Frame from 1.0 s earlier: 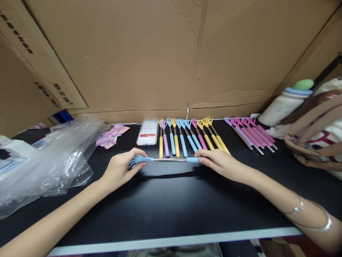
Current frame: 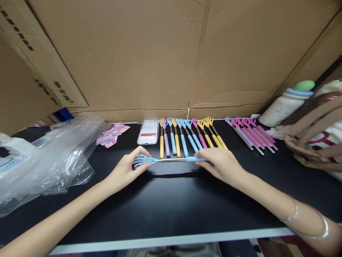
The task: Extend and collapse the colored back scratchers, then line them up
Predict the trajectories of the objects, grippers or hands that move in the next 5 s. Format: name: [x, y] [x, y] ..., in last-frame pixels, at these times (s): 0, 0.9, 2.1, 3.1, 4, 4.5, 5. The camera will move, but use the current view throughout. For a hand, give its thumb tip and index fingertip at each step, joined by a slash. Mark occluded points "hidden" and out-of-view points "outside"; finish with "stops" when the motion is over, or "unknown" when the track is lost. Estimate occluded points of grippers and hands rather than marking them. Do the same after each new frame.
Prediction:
light blue telescopic back scratcher: [174, 160] [172, 147] [170, 154] [171, 158] [171, 161] stops
left hand: [151, 163]/[148, 160] [140, 145]/[141, 147] [139, 150]/[137, 151] [143, 152]/[140, 153] [143, 155]/[139, 157] stops
right hand: [197, 160]/[198, 161] [207, 141]/[205, 142] [200, 153]/[197, 160] [200, 160]/[195, 156] [196, 161]/[196, 165] [194, 162]/[195, 169] [194, 164]/[195, 162]

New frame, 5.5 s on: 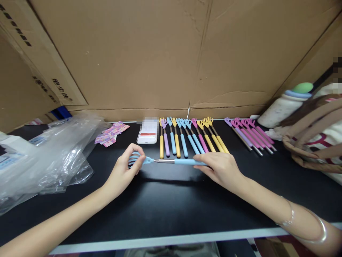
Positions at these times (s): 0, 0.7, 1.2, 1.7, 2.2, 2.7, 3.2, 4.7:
left hand: [146, 155]/[141, 157] [147, 155]/[147, 158] [154, 168]/[155, 166] [152, 161]/[149, 160] [155, 162]/[152, 162] [156, 161]/[153, 163] [158, 163]/[154, 165] [154, 154]/[149, 155]
right hand: [195, 164]/[194, 161] [195, 160]/[195, 157] [193, 165]/[192, 160] [195, 161]/[193, 157] [195, 162]/[193, 160] [194, 161]/[192, 158] [193, 164]/[191, 161] [197, 156]/[196, 152]

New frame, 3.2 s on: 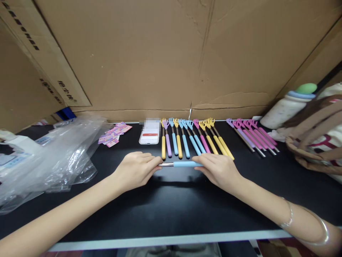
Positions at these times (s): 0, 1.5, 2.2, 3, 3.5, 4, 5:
light blue telescopic back scratcher: [172, 165] [173, 155] [175, 147] [181, 143] [180, 143] [178, 145] [180, 140]
left hand: [160, 164]/[156, 165] [156, 155]/[151, 155] [146, 151]/[141, 150] [119, 149]/[113, 154] [114, 147]/[109, 150] [118, 147]/[113, 151] [120, 141]/[117, 146]
right hand: [195, 164]/[193, 161] [199, 157]/[198, 153] [212, 147]/[211, 146] [255, 143]/[254, 147] [258, 143]/[256, 146] [238, 143]/[238, 148] [236, 144]/[238, 149]

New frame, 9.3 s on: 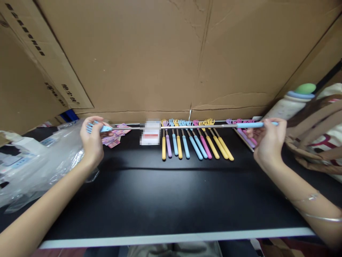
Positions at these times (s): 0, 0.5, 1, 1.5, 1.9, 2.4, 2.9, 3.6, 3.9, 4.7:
light blue telescopic back scratcher: [182, 127] [178, 134] [179, 146] [179, 152] [179, 164] [177, 177] [179, 151] [179, 142] [180, 140] [175, 140]
left hand: [103, 124]/[101, 120] [134, 137]/[128, 130] [148, 155]/[145, 147] [152, 157]/[152, 153] [158, 168]/[161, 161] [172, 175]/[163, 179] [127, 154]/[121, 155] [92, 145]/[93, 144] [91, 145]/[95, 142] [78, 131]/[79, 134]
right hand: [262, 121]/[270, 121] [226, 135]/[231, 133] [214, 147]/[214, 145] [208, 150]/[205, 150] [198, 163]/[194, 159] [179, 174]/[182, 178] [226, 148]/[231, 153] [258, 143]/[262, 142] [265, 141]/[265, 137] [264, 142]/[266, 140]

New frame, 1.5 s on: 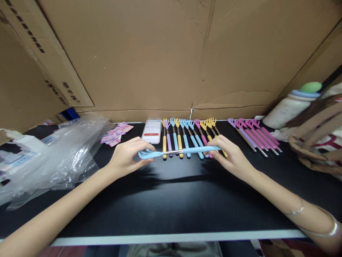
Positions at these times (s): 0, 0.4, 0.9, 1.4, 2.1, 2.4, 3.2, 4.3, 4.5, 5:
light blue telescopic back scratcher: [180, 151] [180, 164] [178, 177] [180, 151] [180, 141] [181, 139] [176, 140] [181, 138] [179, 140] [176, 159]
left hand: [153, 156]/[153, 152] [159, 168]/[161, 160] [173, 174]/[164, 178] [128, 153]/[122, 154] [92, 144]/[93, 143] [91, 144]/[95, 140] [79, 129]/[79, 133] [84, 134]/[83, 133] [102, 134]/[102, 134] [145, 157]/[143, 152]
right hand: [209, 150]/[206, 150] [200, 162]/[195, 159] [180, 174]/[183, 177] [228, 148]/[233, 153] [260, 143]/[264, 142] [268, 141]/[267, 137] [267, 142]/[268, 139] [280, 127]/[286, 132] [259, 130]/[264, 136] [212, 161]/[211, 158]

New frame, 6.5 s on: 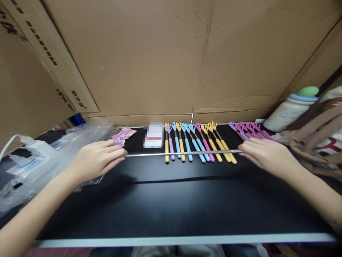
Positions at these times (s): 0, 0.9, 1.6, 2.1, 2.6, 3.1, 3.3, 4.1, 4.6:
light blue telescopic back scratcher: [183, 153] [184, 145] [183, 153] [186, 164] [184, 167] [186, 147] [186, 142] [186, 142] [183, 142]
left hand: [123, 155]/[122, 158] [100, 147]/[97, 145] [134, 152]/[131, 152] [172, 162]/[165, 163] [174, 165]/[167, 166] [135, 148]/[131, 147] [118, 143]/[114, 143] [111, 146]/[115, 142] [109, 144]/[108, 142]
right hand: [240, 152]/[247, 155] [272, 146]/[274, 145] [230, 154]/[238, 157] [194, 165]/[200, 164] [189, 167]/[193, 167] [234, 148]/[240, 148] [255, 141]/[253, 141] [256, 143]/[254, 139] [260, 145]/[258, 141]

